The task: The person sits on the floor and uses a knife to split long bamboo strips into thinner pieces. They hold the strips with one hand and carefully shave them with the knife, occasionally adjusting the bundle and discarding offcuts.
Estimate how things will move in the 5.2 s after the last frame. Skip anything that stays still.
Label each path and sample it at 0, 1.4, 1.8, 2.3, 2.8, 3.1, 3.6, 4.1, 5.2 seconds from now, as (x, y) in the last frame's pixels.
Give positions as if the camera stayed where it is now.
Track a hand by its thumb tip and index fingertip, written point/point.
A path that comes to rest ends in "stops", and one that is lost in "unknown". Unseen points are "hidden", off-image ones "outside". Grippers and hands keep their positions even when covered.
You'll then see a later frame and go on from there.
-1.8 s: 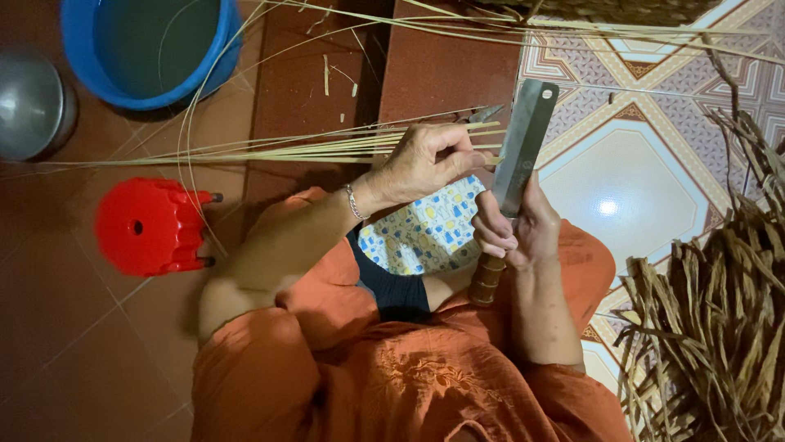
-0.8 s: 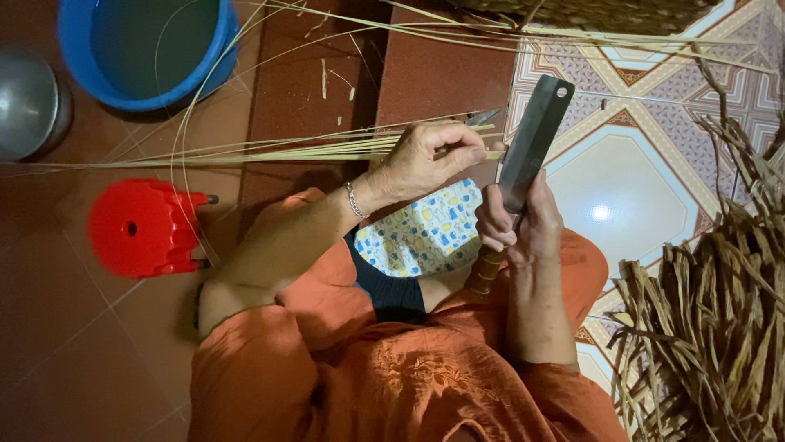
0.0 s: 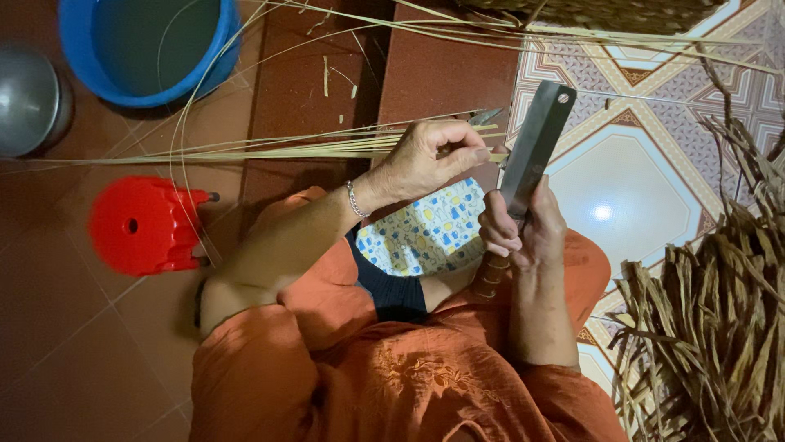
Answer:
knife with wooden handle: (519, 187) (514, 180) (510, 182) (511, 179) (528, 176) (513, 176) (511, 178) (528, 178) (490, 180)
long bamboo strip: (276, 157) (277, 159) (275, 157) (287, 161) (301, 157) (308, 158) (321, 161) (347, 158) (416, 155)
left hand: (484, 157)/(482, 157) (482, 159)/(479, 159) (486, 161)/(469, 169) (485, 159)/(469, 172) (481, 157)/(474, 162) (485, 160)/(475, 163) (481, 158)/(476, 164) (471, 158)/(461, 166) (474, 154)/(452, 165)
right hand: (551, 176)/(499, 148) (544, 168)/(485, 167) (542, 169)/(490, 160) (545, 168)/(489, 158) (560, 166)/(488, 150) (545, 168)/(482, 151) (552, 164)/(499, 154) (559, 166)/(498, 150) (518, 162)/(480, 149)

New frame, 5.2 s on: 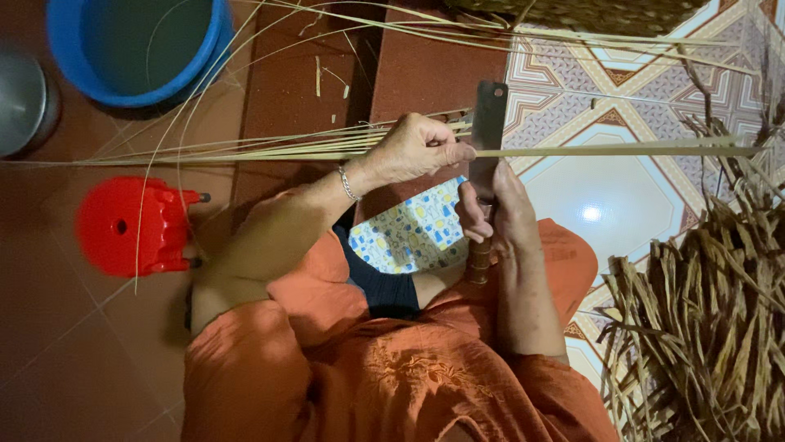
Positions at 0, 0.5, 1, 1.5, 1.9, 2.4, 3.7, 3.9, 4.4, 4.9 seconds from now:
knife with wooden handle: (485, 180) (515, 177) (517, 178) (520, 175) (498, 181) (504, 177) (484, 180) (526, 170) (470, 180) (492, 172)
long bamboo strip: (411, 155) (432, 150) (434, 151) (447, 149) (458, 154) (455, 150) (460, 151) (428, 135) (458, 154) (438, 147)
left hand: (468, 155)/(446, 166) (449, 151)/(436, 161) (447, 148)/(433, 159) (452, 152)/(438, 162) (451, 151)/(434, 161) (450, 152)/(431, 163) (446, 151)/(426, 160) (421, 138)/(408, 146) (446, 154)/(428, 161) (426, 147)/(416, 155)
right hand: (512, 163)/(474, 149) (549, 164)/(500, 137) (549, 162)/(504, 139) (542, 161)/(493, 138) (530, 163)/(487, 149) (538, 159)/(490, 138) (513, 157)/(472, 147) (556, 147)/(510, 127) (498, 158)/(455, 147) (526, 152)/(474, 135)

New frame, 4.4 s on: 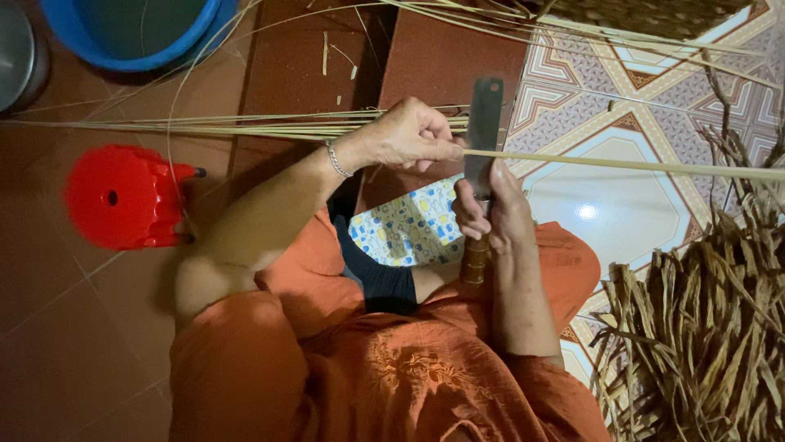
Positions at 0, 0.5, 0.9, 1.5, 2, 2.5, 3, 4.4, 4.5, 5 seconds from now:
knife with wooden handle: (478, 179) (503, 174) (453, 177) (372, 183) (292, 177) (321, 180) (398, 152) (475, 157) (463, 152) (525, 157)
long bamboo strip: (466, 152) (447, 143) (456, 151) (436, 149) (389, 116) (400, 128) (386, 72) (395, 93) (407, 108) (418, 120)
left hand: (454, 151)/(436, 157) (434, 143)/(424, 150) (444, 151)/(424, 161) (424, 150)/(409, 156) (378, 121)/(355, 133) (390, 133)/(373, 144) (385, 73)/(371, 77) (383, 92)/(380, 96) (393, 107)/(392, 110) (410, 120)/(410, 128)
right hand: (509, 159)/(465, 145) (539, 156)/(487, 134) (495, 154)/(453, 150) (474, 146)/(434, 143) (498, 117)/(442, 101) (483, 131)/(430, 114) (486, 126)/(446, 108) (540, 133)/(502, 106) (525, 129)/(483, 109) (557, 134)/(517, 100)

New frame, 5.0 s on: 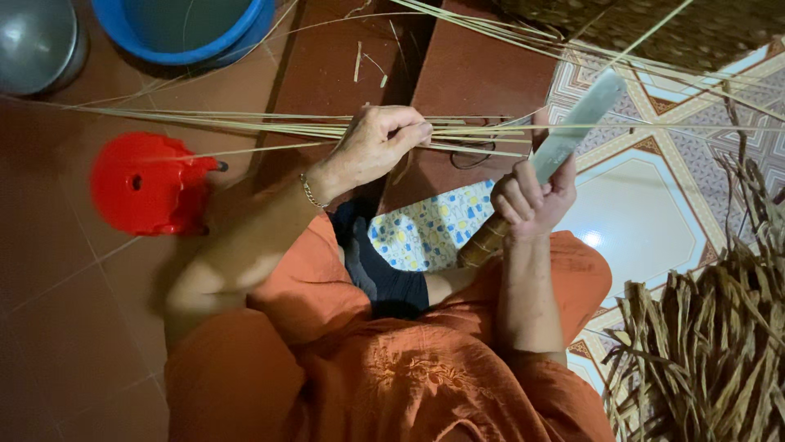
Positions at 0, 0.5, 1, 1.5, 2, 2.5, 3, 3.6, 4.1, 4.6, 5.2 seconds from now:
knife with wooden handle: (543, 167) (496, 174) (485, 161) (484, 169) (473, 163) (436, 194) (443, 217) (438, 232) stops
black metal scissors: (485, 139) (485, 139) (485, 139) (485, 139) (485, 139) (485, 139) (485, 139) (499, 141) (513, 173) (523, 193) (500, 201)
long bamboo strip: (435, 129) (442, 145) (447, 146) (446, 143) (443, 134) (436, 106) (422, 102) (439, 104) (430, 96) (421, 103) (454, 139)
left hand: (427, 129)/(426, 136) (433, 145)/(431, 148) (441, 150)/(434, 148) (439, 145)/(440, 136) (434, 138)/(434, 119) (427, 103)/(425, 99) (423, 97)/(415, 97) (432, 107)/(429, 105) (432, 102)/(430, 102) (427, 107)/(421, 104) (456, 142)/(450, 140)
right hand: (573, 149)/(534, 114) (525, 162)/(472, 134) (499, 157)/(478, 175) (513, 157)/(475, 123) (495, 151)/(464, 149) (421, 180)/(442, 147) (434, 191)/(443, 185) (481, 136)/(496, 134) (519, 172)/(536, 157) (469, 189)/(467, 166) (487, 204)/(455, 177)

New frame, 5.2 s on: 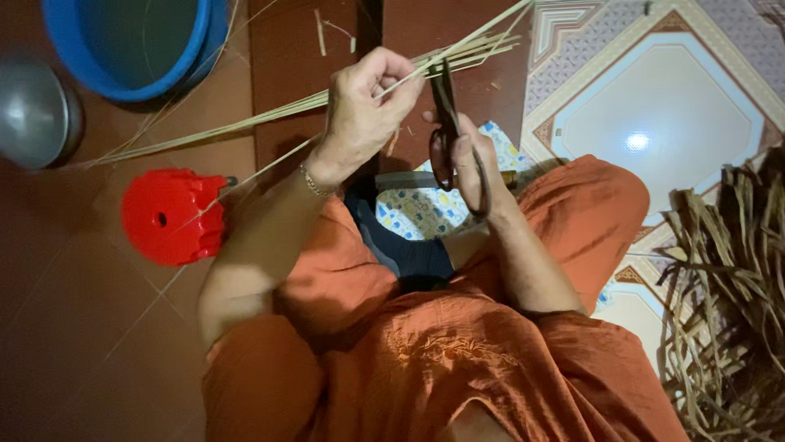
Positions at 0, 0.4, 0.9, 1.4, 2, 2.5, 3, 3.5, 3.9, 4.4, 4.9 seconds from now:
black metal scissors: (451, 135) (469, 140) (519, 123) (540, 108) stops
long bamboo strip: (411, 76) (406, 91) (375, 68) (377, 82) (404, 85) (412, 89) (447, 122) (434, 130) (415, 129) stops
thin bamboo strip: hidden hidden hidden outside outside outside outside outside (455, 69) (410, 109) (321, 136)
left hand: (417, 78)/(410, 79) (399, 93)/(392, 91) (366, 77)/(360, 79) (361, 85)/(358, 84) (300, 100)/(292, 98) (135, 99)/(128, 91) (425, 43)/(407, 4) outside (303, 142)/(308, 139) (161, 159)/(160, 160) (390, 105)/(387, 80)
right hand: (466, 140)/(431, 119) (439, 141)/(423, 133) (477, 134)/(492, 111) (522, 114)/(532, 98) (609, 41)/(592, 20) (582, 51)/(561, 46) (449, 117)/(440, 113) (443, 123)/(430, 136) (582, 22)/outside (627, 21)/(619, 7) (459, 88)/(461, 77)

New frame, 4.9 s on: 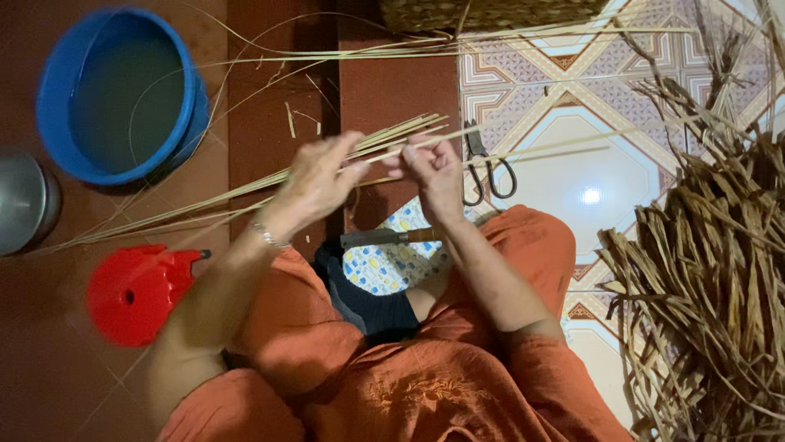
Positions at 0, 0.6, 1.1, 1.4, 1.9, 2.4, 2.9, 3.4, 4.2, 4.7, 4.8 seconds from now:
long bamboo strip: (374, 182) (374, 182) (374, 182) (374, 182) (374, 182) (402, 143) (283, 152) (224, 142) (237, 187) (222, 183) (191, 192)
thin bamboo strip: (294, 190) (301, 138) (328, 132) (342, 97) (366, 66) hidden hidden hidden hidden hidden hidden
left hand: (356, 163)/(352, 143) (280, 140)/(276, 143) (282, 147)/(277, 146) (305, 108)/(304, 108) (395, 85)/(390, 94) (432, 137)/(431, 149) (324, 134)/(326, 137) (305, 114)/(303, 119) (402, 141)/(409, 127) (395, 147)/(385, 146) (390, 145)/(385, 143)
right hand: (413, 146)/(414, 138) (512, 110)/(519, 101) (571, 96)/(563, 92) (607, 105)/(601, 92) (624, 107)/(613, 99) (544, 116)/(528, 125) (504, 95)/(505, 77) (519, 103)/(516, 108) (399, 145)/(402, 138) (377, 183)/(379, 171) (386, 206)/(381, 193)

